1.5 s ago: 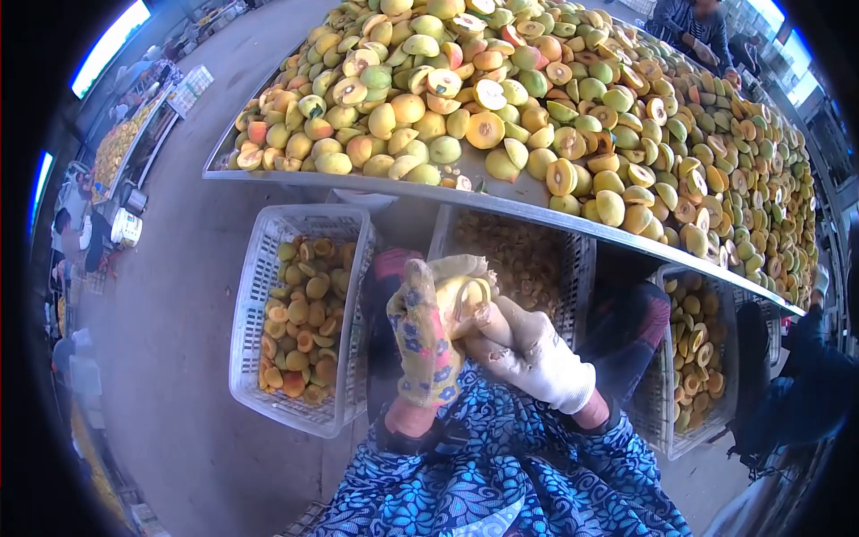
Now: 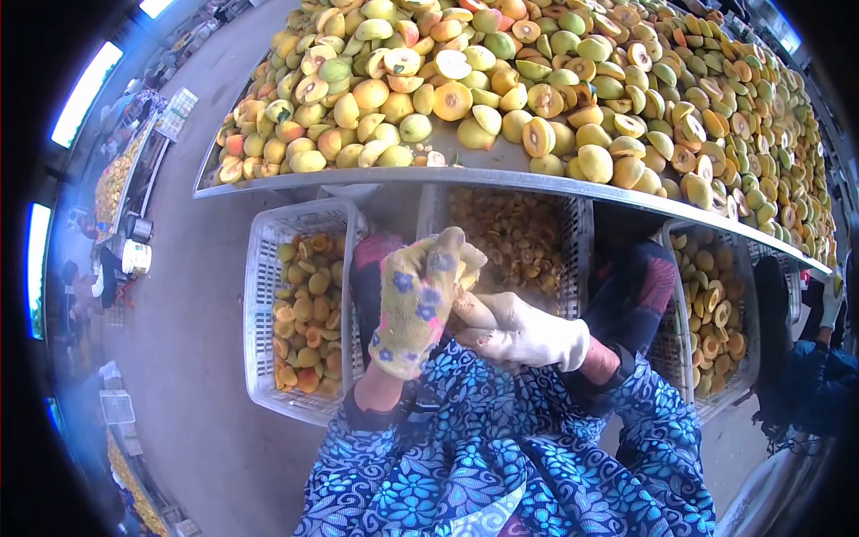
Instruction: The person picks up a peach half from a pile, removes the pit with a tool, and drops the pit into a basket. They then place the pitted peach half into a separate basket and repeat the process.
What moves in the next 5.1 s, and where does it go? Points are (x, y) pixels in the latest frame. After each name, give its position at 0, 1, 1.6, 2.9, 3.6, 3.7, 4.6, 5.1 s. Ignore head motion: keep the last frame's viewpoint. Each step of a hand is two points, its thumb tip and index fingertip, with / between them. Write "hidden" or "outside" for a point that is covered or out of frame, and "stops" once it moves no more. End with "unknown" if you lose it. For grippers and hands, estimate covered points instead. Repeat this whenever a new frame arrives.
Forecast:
pitting tool with wooden handle: (470, 309) (470, 313) (493, 276) (522, 219) (467, 310) (469, 316) (483, 291) (476, 292)
yellow-green peach half: (463, 279) (462, 284) (360, 272) hidden hidden hidden hidden hidden
yellow peach half: (475, 133) (475, 133) (475, 133) (491, 250) (446, 287) (453, 294) (441, 253) hidden
left hand: (455, 231)/(475, 260) (464, 255)/(479, 271) (346, 247)/(379, 250) (472, 236)/(471, 217) (386, 254)/(462, 258) (396, 254)/(471, 271) (390, 205)/(443, 227) (391, 137)/(378, 91)
right hand: (456, 340)/(452, 338) (462, 337)/(488, 357) (502, 296)/(517, 294) (513, 247)/(489, 252) (460, 336)/(461, 311) (467, 341)/(464, 325) (500, 320)/(508, 344) (489, 316)/(504, 304)

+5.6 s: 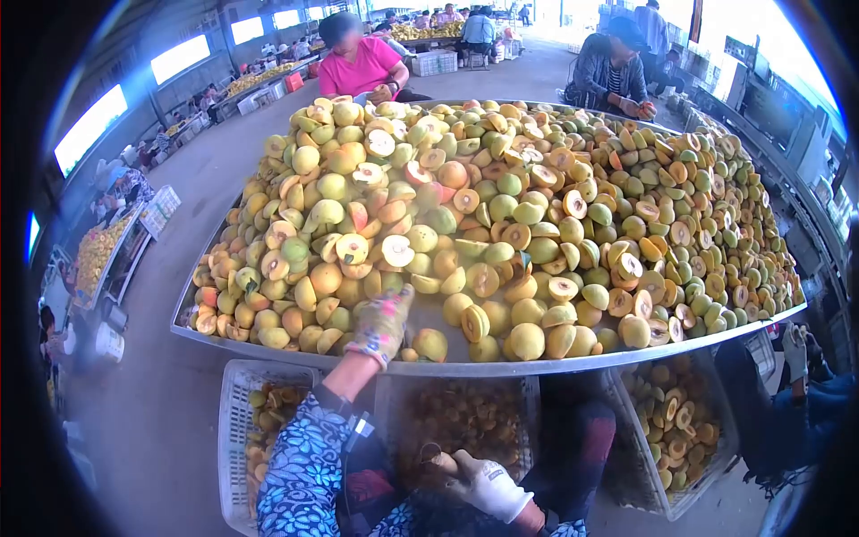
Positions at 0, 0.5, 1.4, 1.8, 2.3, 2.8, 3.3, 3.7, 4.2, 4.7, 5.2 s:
pitting tool with wooden handle: (439, 460) (412, 484) (411, 496) (421, 488) (451, 456) (439, 464) (398, 465) (392, 480) (409, 491) (415, 490) (407, 476)
golden peach half: (383, 358) (364, 450) (389, 482) (410, 471) (304, 457) hidden hidden hidden hidden hidden hidden
pale yellow peach half: hidden hidden hidden hidden hidden hidden (318, 410) (359, 471) (384, 478) (411, 472) (400, 456)
left hand: (403, 318)/(406, 295) (322, 424)/(352, 409) (354, 468)/(391, 458) (382, 460)/(415, 450) (298, 441)/(296, 423) (315, 305)/(293, 279) (281, 395)/(320, 374) (326, 465)/(357, 440) (354, 472)/(385, 452) (412, 459)/(419, 455) (381, 433)/(413, 437)
right hand: (445, 482)/(456, 468) (403, 504)/(415, 493) (405, 521)/(401, 505) (422, 510)/(429, 521) (453, 473)/(468, 470) (443, 484)/(457, 473) (395, 492)/(404, 479) (382, 505)/(389, 488) (400, 517)/(403, 502) (412, 512)/(429, 517) (425, 493)/(434, 511)

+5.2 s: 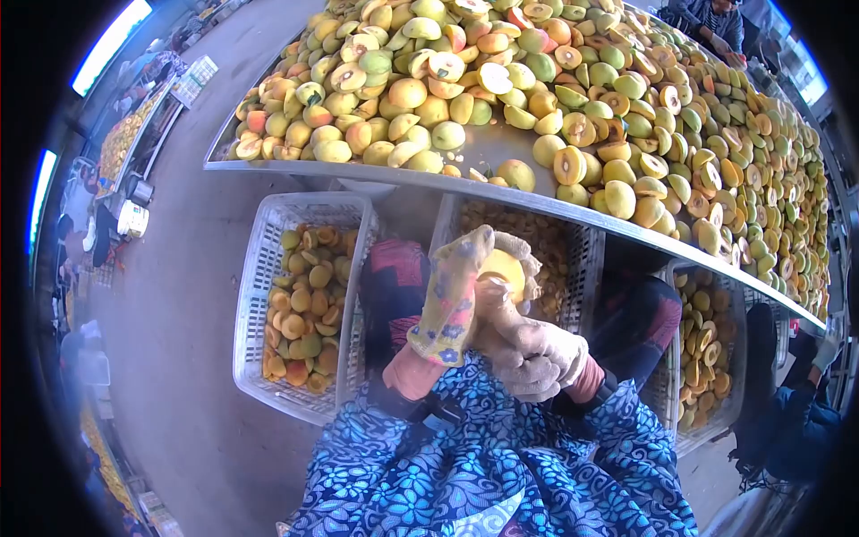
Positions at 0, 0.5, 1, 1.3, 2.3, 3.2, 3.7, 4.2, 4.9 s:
pitting tool with wooden handle: (499, 306) (490, 305) (510, 318) (506, 320) (523, 294) (510, 322) (518, 308) (520, 321) (500, 307)
pale yellow peach half: (501, 275) (499, 269) (266, 261) hidden hidden hidden hidden hidden hidden
orange-fleshed peach half: (569, 166) (569, 166) (569, 166) (569, 166) (478, 239) (495, 299) (511, 287) (534, 286) (503, 267)
left hand: (489, 238)/(519, 254) (492, 237)/(511, 249) (276, 250)/(272, 232) (482, 179)/(479, 122) (434, 200)/(485, 190) (468, 259)/(503, 267) (493, 256)/(522, 258) (527, 256)/(538, 270) (498, 224)/(519, 258)
right hand: (523, 329)/(518, 359) (506, 311)/(509, 355) (505, 332)/(513, 323) (505, 332)/(502, 323) (515, 323)/(527, 313) (496, 348)/(494, 329) (506, 334)/(498, 311) (512, 352)/(508, 355) (516, 326)/(514, 355)

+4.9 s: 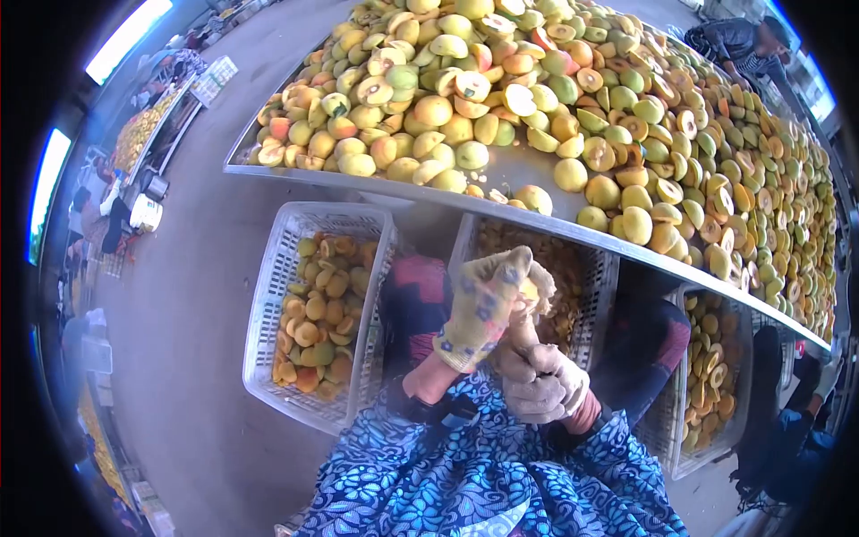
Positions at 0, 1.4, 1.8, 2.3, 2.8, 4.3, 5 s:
pitting tool with wooden handle: (522, 329) (518, 319) (499, 339) (489, 361) (503, 350) (495, 352) (493, 359)
yellow peach half: hidden (432, 219) (448, 317) (471, 344) (481, 331) (473, 338) (472, 335)
left hand: (525, 251)/(543, 283) (422, 198)/(428, 189) (401, 281)/(462, 281) (446, 314)/(489, 315) (484, 317)/(501, 307) (471, 304)/(489, 311) (443, 308)/(477, 306)
right hand: (537, 348)/(533, 375) (510, 336)/(519, 333) (485, 365)/(491, 349) (478, 387)/(483, 362) (486, 374)/(485, 350) (488, 365)/(495, 362) (479, 383)/(471, 376)

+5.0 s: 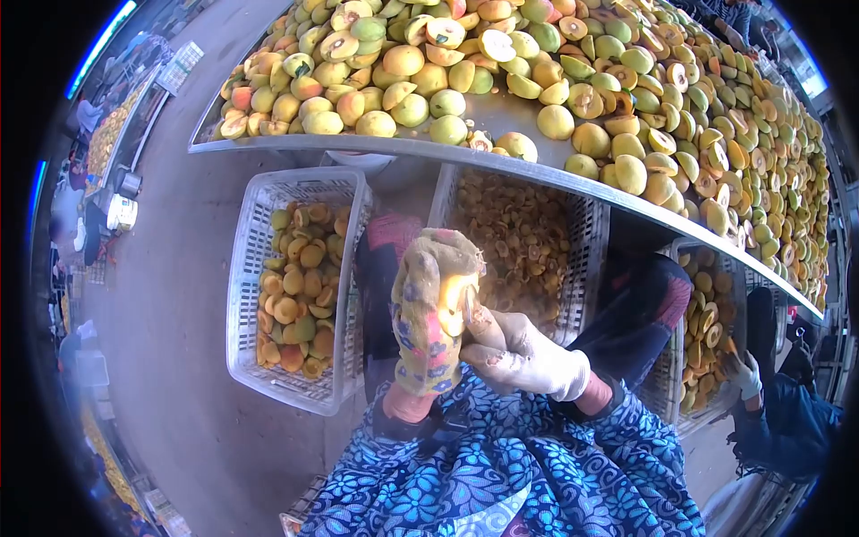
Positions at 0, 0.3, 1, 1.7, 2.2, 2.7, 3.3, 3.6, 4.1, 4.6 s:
pitting tool with wooden handle: (482, 324) (481, 307) (489, 278) (475, 270) (491, 274) (490, 275) (504, 293) (521, 291) (495, 294) (517, 270)
yellow peach half: (456, 297) (459, 278) (477, 245) (470, 237) (488, 244) (484, 248) (498, 262) (512, 259) (496, 267) (323, 262)
left hand: (421, 267)/(460, 262) (445, 264)/(469, 242) (463, 215)/(483, 212) (457, 212)/(473, 217) (472, 207)/(499, 230) (460, 205)/(502, 235) (500, 225)/(514, 260) (497, 211)/(536, 259) (487, 215)/(513, 261) (289, 220)/(339, 236)
right hand: (468, 352)/(459, 344) (466, 336)/(457, 333) (479, 305)/(484, 290) (464, 291)/(459, 284) (485, 296)/(479, 311) (482, 294)/(476, 295) (505, 312)/(499, 326) (541, 307)/(533, 335) (512, 311)/(510, 343) (520, 297)/(528, 278)

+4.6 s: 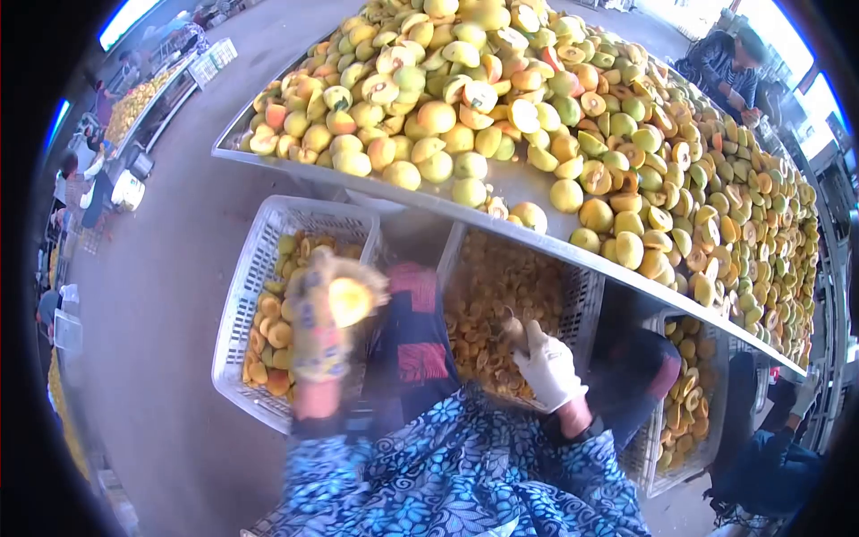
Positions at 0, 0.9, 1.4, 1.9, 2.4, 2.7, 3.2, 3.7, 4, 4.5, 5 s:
pitting tool with wooden handle: (515, 330) (499, 342) (507, 325) (502, 329) (501, 340) (525, 330) (511, 350) (569, 336) (529, 333) (546, 326) (578, 293)
yellow peach half: hidden (424, 146) (471, 279) (486, 302) (506, 307) (530, 299) (479, 285) hidden hidden hidden hidden
orange-yellow peach half: (435, 117) (435, 117) (435, 117) (435, 117) (435, 117) (435, 117) (435, 117) (435, 117) (435, 117) (453, 127) (525, 308)
left hand: (324, 255)/(366, 278) (432, 146)/(425, 132) (419, 231)/(486, 227) (465, 279)/(504, 258) (492, 274)/(520, 284) (517, 257)/(545, 291) (448, 233)/(501, 255) (173, 217)/(176, 178) (410, 129)/(421, 95) (444, 119)/(446, 114) (532, 314)/(540, 281)
right hand: (515, 355)/(525, 339) (495, 365)/(504, 354) (490, 358)/(497, 339) (485, 354)/(491, 341) (492, 371)/(485, 363) (544, 356)/(525, 382) (516, 374)/(510, 368) (557, 358)/(574, 352) (527, 358)/(540, 350) (535, 351)/(537, 342) (557, 316)/(540, 312)

